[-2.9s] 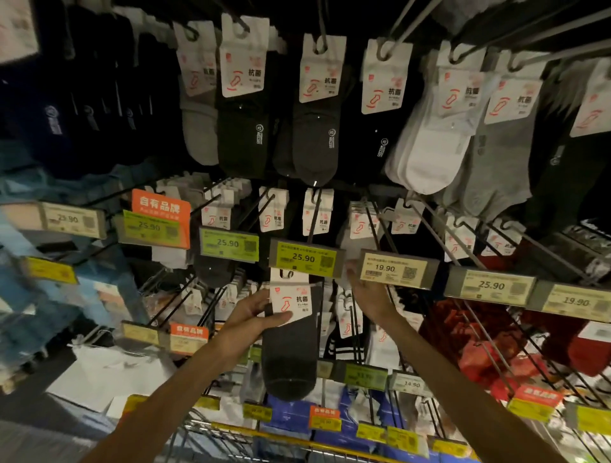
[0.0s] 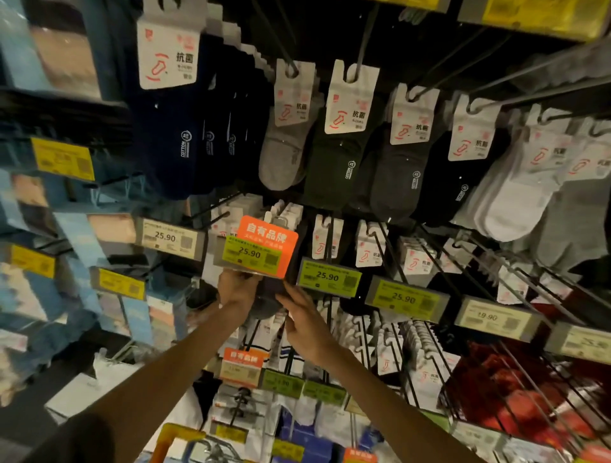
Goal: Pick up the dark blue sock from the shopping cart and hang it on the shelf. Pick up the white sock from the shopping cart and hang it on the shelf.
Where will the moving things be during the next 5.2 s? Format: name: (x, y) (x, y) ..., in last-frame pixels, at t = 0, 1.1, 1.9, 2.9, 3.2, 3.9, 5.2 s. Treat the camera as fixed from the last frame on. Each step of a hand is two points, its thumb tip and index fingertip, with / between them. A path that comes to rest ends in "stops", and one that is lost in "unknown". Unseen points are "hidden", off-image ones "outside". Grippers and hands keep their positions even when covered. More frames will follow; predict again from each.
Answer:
left hand: (260, 274)/(251, 272) outside outside outside outside outside outside
right hand: (289, 315)/(278, 290) outside outside outside outside outside outside

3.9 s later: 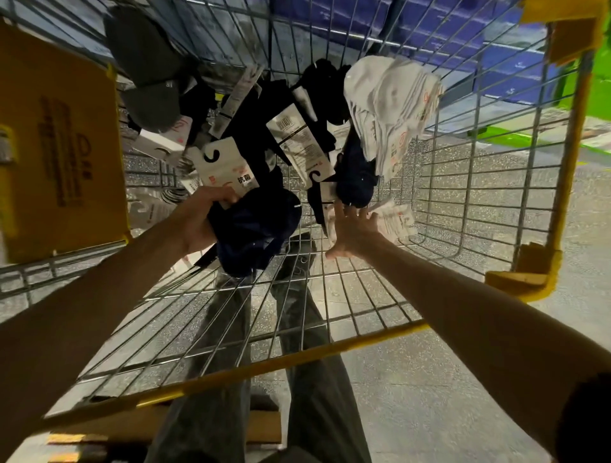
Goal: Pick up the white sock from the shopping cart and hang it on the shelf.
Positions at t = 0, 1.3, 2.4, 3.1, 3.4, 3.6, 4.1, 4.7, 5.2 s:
dark blue sock bunch: (250, 215) (248, 218) (259, 232) (252, 236) (258, 233) (257, 231) (257, 165) hidden hidden
dark blue sock pack: (323, 200) (320, 192) (299, 225) hidden hidden hidden hidden hidden hidden
white sock pack: (384, 224) (384, 224) (384, 224) (385, 205) (383, 208) (373, 219) (386, 151) hidden hidden
left hand: (241, 204)/(238, 203) (248, 220)/(249, 203) (294, 171)/(298, 171) (273, 207)/(259, 194) (281, 209)/(266, 195) (276, 201)/(258, 188) (305, 75)/outside unknown
right hand: (326, 258)/(339, 196) (317, 230)/(336, 182) (298, 196)/(305, 184) (358, 245)/(376, 214) (358, 212)/(402, 186) (367, 208)/(372, 205) (451, 188)/(394, 119) unknown

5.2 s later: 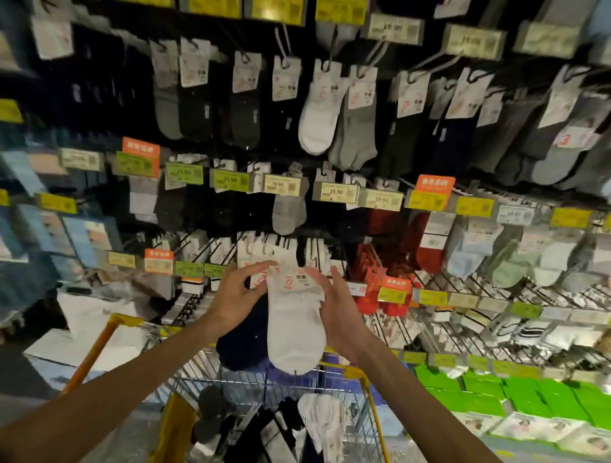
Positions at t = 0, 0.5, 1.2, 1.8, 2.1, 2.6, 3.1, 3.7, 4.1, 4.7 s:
dark blue sock bunch: (244, 320) (270, 207) (260, 130) (249, 119) (251, 122) (249, 120) (251, 127) (314, 245) (309, 274) (316, 252)
white sock pack: (295, 318) (325, 203) (327, 108) (321, 102) (320, 103) (325, 104) stops
left hand: (273, 279)/(278, 261) (299, 172)/(300, 139) (293, 93)/(298, 71) (280, 86)/(284, 61) (278, 85)/(279, 63) (268, 92)/(271, 72) (276, 91)/(254, 31) (332, 207)/(304, 169) (322, 246)/(306, 215) (328, 234)/(313, 204)
right hand: (321, 267)/(299, 271) (326, 183)/(331, 158) (330, 82)/(344, 53) (325, 71)/(341, 43) (325, 68)/(338, 45) (323, 88)/(329, 67) (316, 94)/(323, 83) (324, 208)/(335, 192) (312, 262)/(331, 233) (323, 241)/(338, 223)

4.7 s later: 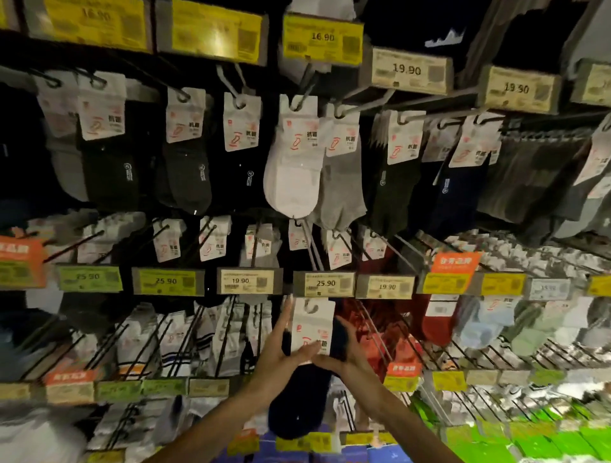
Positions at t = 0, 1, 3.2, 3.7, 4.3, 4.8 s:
dark blue sock bunch: (304, 374) (284, 378) (273, 345) (281, 348) (291, 352) (308, 357)
dark blue sock pack: hidden (332, 346) hidden hidden (298, 251) (298, 251)
left hand: (318, 345)/(292, 297) (294, 350)/(282, 320) (279, 307)/(289, 295) unknown
right hand: (311, 357)/(327, 318) (332, 303)/(326, 315) unknown

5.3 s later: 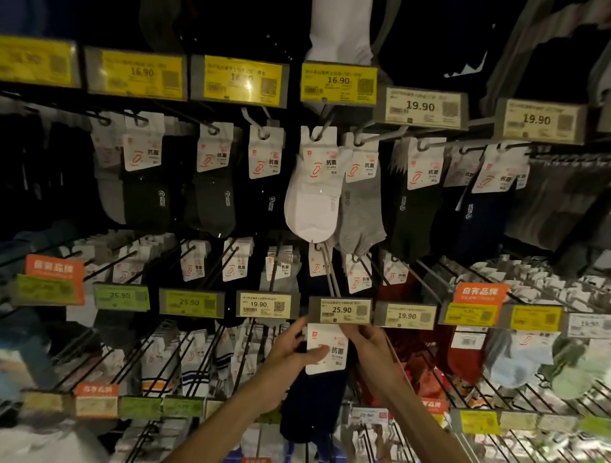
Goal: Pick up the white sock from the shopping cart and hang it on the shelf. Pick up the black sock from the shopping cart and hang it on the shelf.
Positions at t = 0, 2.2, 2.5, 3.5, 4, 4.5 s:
dark blue sock bunch: (318, 384) hidden (322, 280) hidden hidden hidden

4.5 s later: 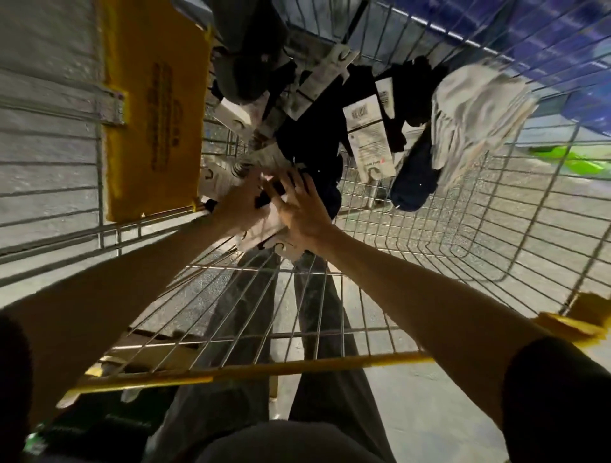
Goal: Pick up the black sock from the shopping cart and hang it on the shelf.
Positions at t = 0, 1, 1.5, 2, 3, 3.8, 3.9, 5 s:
black sock bunch: (263, 208) (279, 176) (250, 185) (251, 177) (279, 173) (258, 101) (264, 43) hidden
black sock pack: (315, 110) (315, 110) (317, 113) (346, 160) hidden hidden hidden hidden
black sock pack: (366, 126) (366, 126) (366, 126) (363, 125) (359, 123) (345, 163) (356, 139) hidden
left hand: (271, 210)/(262, 172) (291, 158)/(291, 142) (253, 172)/(217, 130) (249, 168)/(262, 147) (294, 156)/(288, 154) (282, 99)/(268, 74) (287, 56)/(268, 12) unknown
right hand: (278, 225)/(268, 178) (338, 141)/(316, 161) (307, 131)/(327, 144) (359, 186)/(368, 194) (366, 167)/(402, 138) (376, 142)/(353, 143) (421, 108)/(366, 121) unknown

